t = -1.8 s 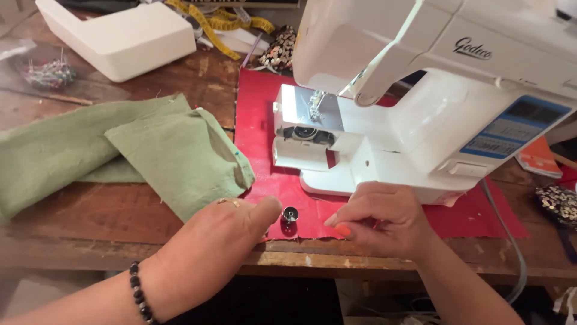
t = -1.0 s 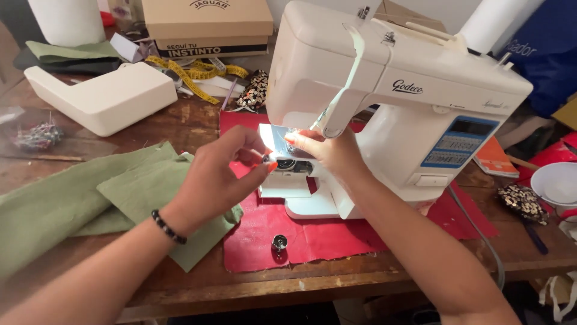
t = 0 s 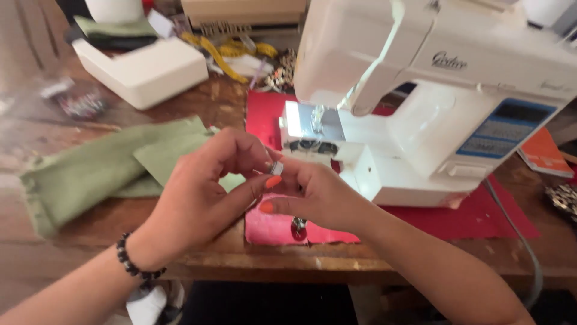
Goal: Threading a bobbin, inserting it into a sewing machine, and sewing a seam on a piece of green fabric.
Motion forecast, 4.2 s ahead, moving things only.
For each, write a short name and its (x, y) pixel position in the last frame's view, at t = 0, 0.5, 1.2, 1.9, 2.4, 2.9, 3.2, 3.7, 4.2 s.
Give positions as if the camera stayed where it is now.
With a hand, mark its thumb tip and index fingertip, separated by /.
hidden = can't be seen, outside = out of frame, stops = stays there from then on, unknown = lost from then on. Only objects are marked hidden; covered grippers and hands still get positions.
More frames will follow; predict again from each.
small metal bobbin: (276, 168) (282, 128) (263, 117) (289, 148) (290, 156) (292, 156) (287, 150) (289, 158) (284, 140)
left hand: (271, 181)/(262, 166) (281, 136)/(283, 122) (262, 124)/(256, 114) (283, 158)/(280, 142) (284, 164)/(284, 152) (290, 169)/(283, 154) (284, 158)/(276, 145) (287, 167)/(282, 158) (278, 148)/(270, 133)
right hand: (262, 208)/(249, 161) (314, 174)/(310, 157) (316, 190)/(316, 187) (291, 172)/(288, 151) (304, 164)/(302, 164) (304, 155)/(300, 154) (292, 168)/(288, 166) (301, 165)/(301, 162) (316, 145)/(304, 130)

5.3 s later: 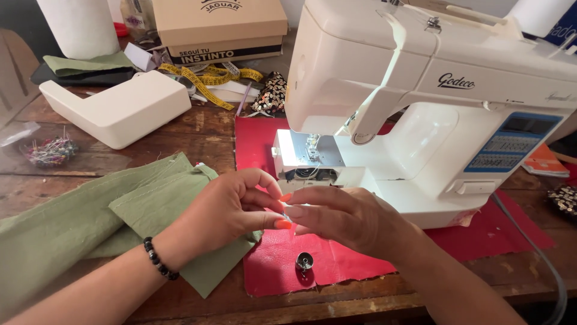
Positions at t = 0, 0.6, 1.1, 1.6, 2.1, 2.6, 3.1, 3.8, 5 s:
small metal bobbin: (286, 214) (289, 227) (294, 225) (292, 204) (281, 183) (282, 207) (282, 227) (286, 228) (290, 194)
left hand: (285, 223)/(276, 203) (280, 234)/(281, 210) (289, 231)/(265, 211) (280, 210)/(255, 189) (272, 197)/(238, 176) (277, 226)/(260, 202) (285, 238)/(269, 211) (279, 233)/(272, 206) (286, 199)/(262, 184)
right hand: (296, 228)/(292, 211) (304, 215)/(275, 234) (306, 221)/(299, 207) (298, 214)/(306, 160) (293, 216)/(307, 163) (293, 233)/(283, 213) (289, 236)/(276, 211) (302, 232)/(288, 206) (306, 195)/(300, 190)

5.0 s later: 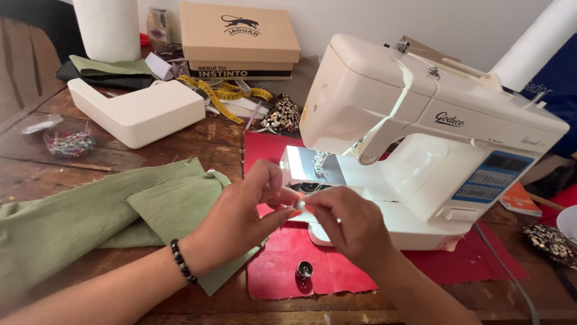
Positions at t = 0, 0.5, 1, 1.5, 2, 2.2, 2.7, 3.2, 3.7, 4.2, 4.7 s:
small metal bobbin: (299, 205) (304, 191) (316, 200) (298, 190) (265, 192) (262, 199) (218, 180) (219, 199) (229, 198) (222, 186) (214, 178)
left hand: (295, 210)/(275, 194) (297, 201)/(264, 181) (309, 209)/(274, 188) (295, 203)/(259, 179) (257, 201)/(215, 173) (254, 212)/(208, 183) (213, 194)/(166, 166) (212, 213)/(158, 190) (224, 213)/(173, 186) (216, 201)/(157, 184) (209, 190)/(150, 174)
right hand: (314, 207)/(309, 203) (300, 221)/(295, 220) (317, 223)/(318, 225) (309, 204)/(306, 212) (288, 192)/(283, 192) (276, 162)/(267, 171) (235, 219)/(235, 218) (227, 181)/(224, 181) (243, 167)/(240, 171) (231, 185)/(220, 177) (221, 224)/(213, 216)

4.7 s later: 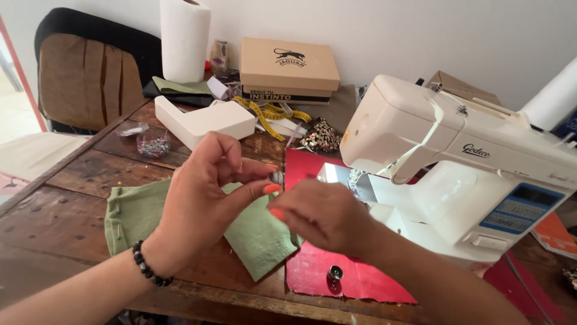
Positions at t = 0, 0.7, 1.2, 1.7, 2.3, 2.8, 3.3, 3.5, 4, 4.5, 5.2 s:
small metal bobbin: (278, 178) (288, 194) (287, 187) (287, 182) (281, 185) (292, 193) (285, 189) (292, 192) (281, 179) (289, 173) (305, 176)
green thread spool: hidden (341, 247) (340, 247) (335, 247) (319, 233) (314, 234) (316, 250) (327, 258) (324, 264) (322, 257) (329, 256)
left hand: (272, 187)/(235, 170) (285, 203)/(247, 184) (286, 197)/(242, 178) (283, 192)/(241, 175) (280, 194)/(239, 177) (293, 203)/(247, 183) (284, 198)/(243, 181) (292, 201)/(245, 183) (280, 188)/(241, 173) (291, 182)/(255, 165) (301, 185)/(265, 170)
right hand: (280, 214)/(274, 207) (297, 151)/(293, 157) (300, 169)/(292, 173) (291, 179)/(284, 176) (293, 203)/(290, 209) (298, 180)/(292, 185) (290, 219)/(283, 218) (295, 186)/(290, 187) (290, 202)/(285, 206) (305, 173)/(300, 182) (306, 206)/(299, 207)

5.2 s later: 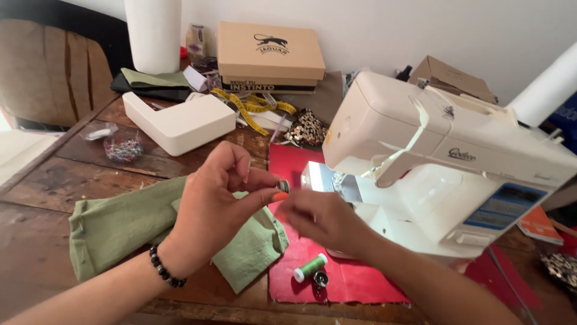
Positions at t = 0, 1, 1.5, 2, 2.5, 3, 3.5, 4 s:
small metal bobbin: (283, 186) (306, 200) (287, 182) (259, 191) (274, 198) (278, 200) (277, 190) (277, 194)
green thread spool: (311, 267) (311, 271) (296, 259) (287, 255) (288, 259) (282, 250) (286, 253) (288, 237)
left hand: (280, 195)/(239, 182) (303, 210)/(266, 194) (278, 192)/(250, 182) (255, 202)/(205, 193) (269, 207)/(230, 198) (280, 211)/(232, 197) (276, 199)/(234, 190) (277, 204)/(240, 190)
right hand: (286, 216)/(280, 216) (305, 192)/(300, 196) (289, 138)/(279, 151) (276, 214)/(269, 220) (281, 224)/(278, 229) (293, 182)/(288, 188) (277, 201)/(290, 210) (293, 199)/(284, 208)

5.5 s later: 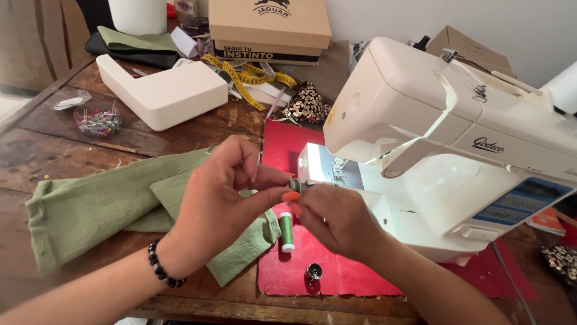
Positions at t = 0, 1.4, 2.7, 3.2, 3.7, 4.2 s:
small metal bobbin: (294, 186) (302, 206) (288, 203) (290, 203) (294, 193) (297, 184)
left hand: (290, 194)/(246, 181) (301, 219)/(254, 198) (290, 216)/(277, 202) (294, 215)/(301, 200) (293, 216)/(304, 203) (296, 197)/(297, 179)
right hand: (296, 208)/(292, 203) (303, 190)/(298, 194) (303, 208)/(302, 209) (305, 205)/(301, 212) (299, 213)/(301, 213) (310, 207)/(303, 214)

